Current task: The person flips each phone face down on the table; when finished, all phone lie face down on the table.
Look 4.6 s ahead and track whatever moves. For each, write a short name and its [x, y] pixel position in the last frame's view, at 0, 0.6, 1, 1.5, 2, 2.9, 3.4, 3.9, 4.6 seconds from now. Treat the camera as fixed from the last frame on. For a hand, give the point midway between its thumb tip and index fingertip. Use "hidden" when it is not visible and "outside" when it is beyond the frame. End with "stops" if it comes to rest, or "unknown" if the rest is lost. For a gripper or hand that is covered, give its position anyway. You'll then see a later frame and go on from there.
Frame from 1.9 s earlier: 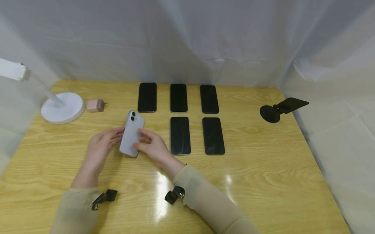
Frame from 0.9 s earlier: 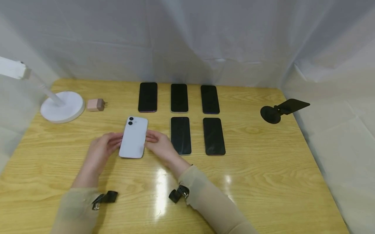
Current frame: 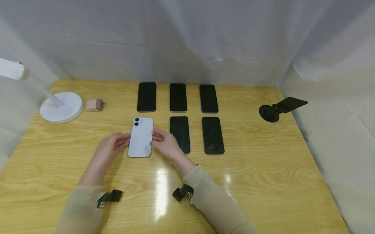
white smartphone: [180, 135] [180, 135] [180, 135] [180, 135] [180, 135] [180, 135] [180, 134] [178, 133] [171, 132]
left hand: [120, 132] [126, 130] [144, 133] [161, 135] [162, 135] [162, 133] [163, 134] [166, 134] [160, 129]
right hand: [148, 135] [153, 133] [167, 130] [185, 130] [187, 133] [187, 134] [185, 132] [179, 130] [167, 128]

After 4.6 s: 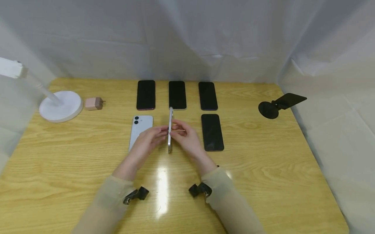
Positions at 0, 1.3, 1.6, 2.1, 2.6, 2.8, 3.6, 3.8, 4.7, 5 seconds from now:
white smartphone: [171, 130] [167, 133] [173, 133] [178, 133] stops
left hand: [160, 127] [151, 130] [157, 131] [162, 132] [162, 132] [161, 131] [179, 132] [188, 133] [196, 134] [197, 134]
right hand: [167, 126] [172, 132] [177, 132] [181, 132] [181, 132] [182, 132] [196, 131] [209, 128] [217, 131] [217, 131]

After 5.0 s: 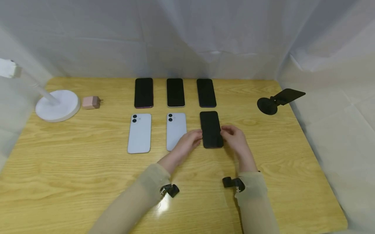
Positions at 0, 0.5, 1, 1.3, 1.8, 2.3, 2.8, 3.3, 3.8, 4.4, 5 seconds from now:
pink smartphone: [212, 129] [211, 128] [205, 126] [202, 126] [197, 127] [196, 128] [204, 130] [210, 131] stops
left hand: [196, 132] [195, 132] [196, 127] [192, 125] [186, 124] [181, 124] [188, 127] [195, 129] [195, 130] [170, 116] [123, 102]
right hand: [216, 128] [214, 125] [205, 123] [199, 124] [193, 126] [194, 129] [204, 129] [211, 128] [212, 127] [196, 119] [156, 105]

